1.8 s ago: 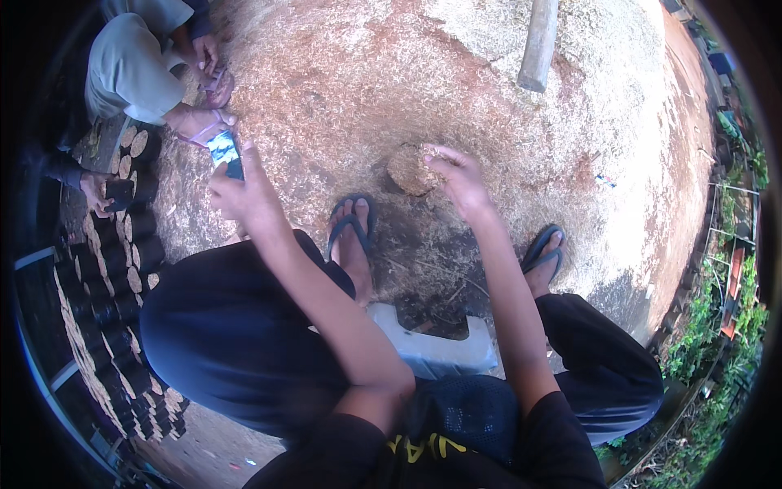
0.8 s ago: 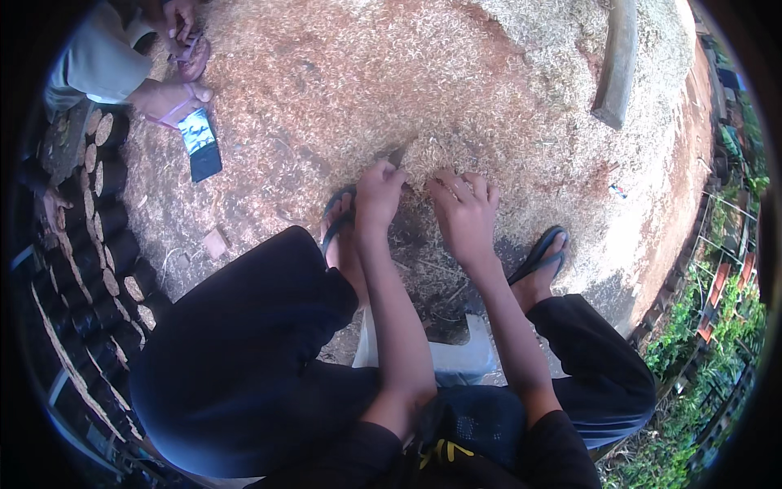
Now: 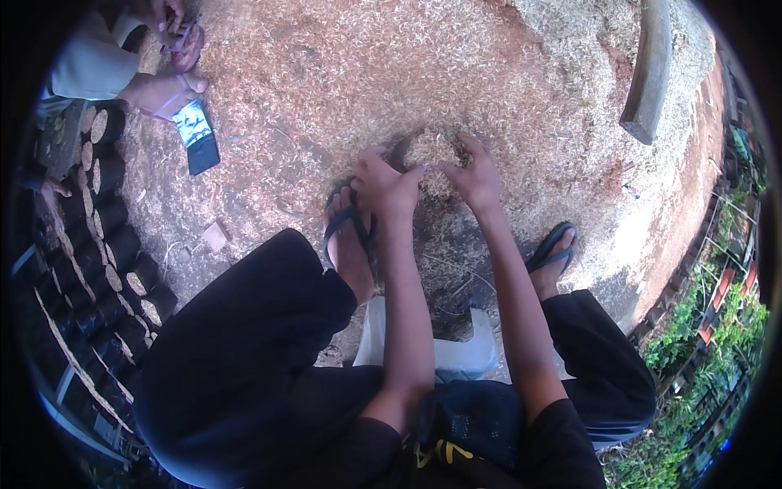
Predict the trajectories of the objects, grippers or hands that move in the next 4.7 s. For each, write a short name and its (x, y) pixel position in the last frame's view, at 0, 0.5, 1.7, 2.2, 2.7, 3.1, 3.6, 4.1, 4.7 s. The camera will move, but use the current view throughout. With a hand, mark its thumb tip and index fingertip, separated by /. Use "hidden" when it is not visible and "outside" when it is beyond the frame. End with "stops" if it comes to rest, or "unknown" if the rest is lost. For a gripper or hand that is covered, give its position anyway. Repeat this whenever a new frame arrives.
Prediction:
left hand: (421, 168)/(378, 153) (416, 157)/(392, 153) (419, 140)/(405, 132) (433, 180)/(405, 179) (428, 169)/(403, 178) (417, 179)/(410, 193) (419, 178)/(407, 190) (405, 151)/(400, 165) (422, 160)/(397, 150)
right hand: (435, 166)/(462, 135) (428, 151)/(447, 126) (429, 145)/(440, 128) (433, 181)/(455, 136) (432, 174)/(457, 143) (434, 187)/(457, 143) (431, 181)/(461, 140) (412, 171)/(451, 127) (449, 163)/(461, 140)

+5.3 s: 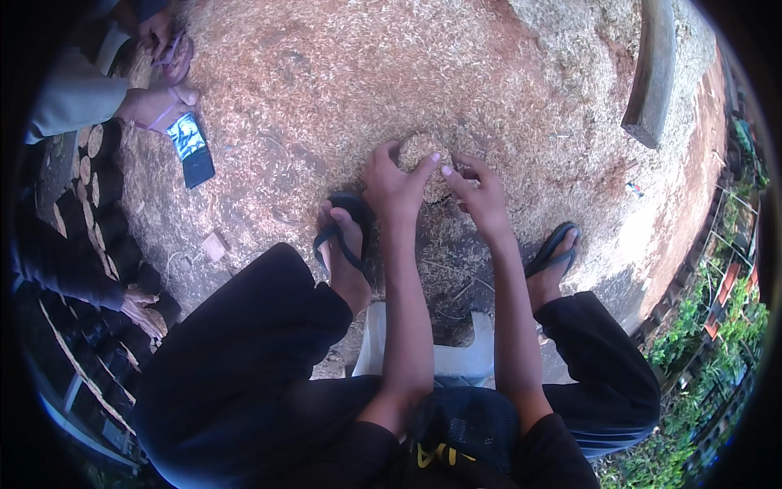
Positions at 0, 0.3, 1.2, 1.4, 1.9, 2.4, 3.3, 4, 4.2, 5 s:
black plastic planting bag filled with soil and husks: (424, 165) (426, 164) (425, 168) (427, 167) (428, 166) (427, 168) (434, 168) (434, 160) (436, 157) (37, 286)
left hand: (436, 158)/(391, 145) (436, 158)/(389, 147) (413, 152)/(387, 135) (398, 152)/(387, 137) (389, 150)/(372, 136) (408, 143)/(393, 139) (393, 134)/(414, 126) (432, 196)/(410, 126) (442, 194)/(413, 118) unknown
right hand: (443, 170)/(456, 158) (440, 172)/(457, 163) (425, 147)/(451, 124) (432, 169)/(452, 142) (502, 168)/(505, 136) (432, 157)/(454, 134) (478, 150)/(459, 146) (446, 190)/(455, 135) (445, 186)/(458, 132) (190, 301)/(156, 50)

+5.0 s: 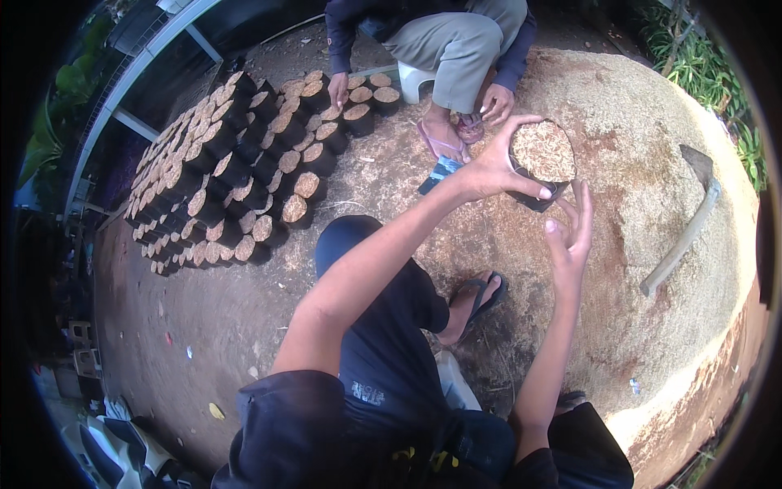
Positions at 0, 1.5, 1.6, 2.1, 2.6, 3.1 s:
black plastic planting bag filled with soil and husks: (541, 159) (433, 210) (438, 214) (430, 216) (435, 219) (452, 227)
left hand: (545, 199)/(538, 120) (440, 213)/(416, 184) (442, 211)/(423, 188) (423, 202)/(411, 193) (428, 204)/(420, 201) (447, 210)/(437, 211)
right hand: (547, 218)/(582, 183) (564, 321)/(573, 319) (544, 300)/(554, 297) (464, 236)/(467, 231) (463, 223)/(465, 224) (480, 226)/(477, 227)

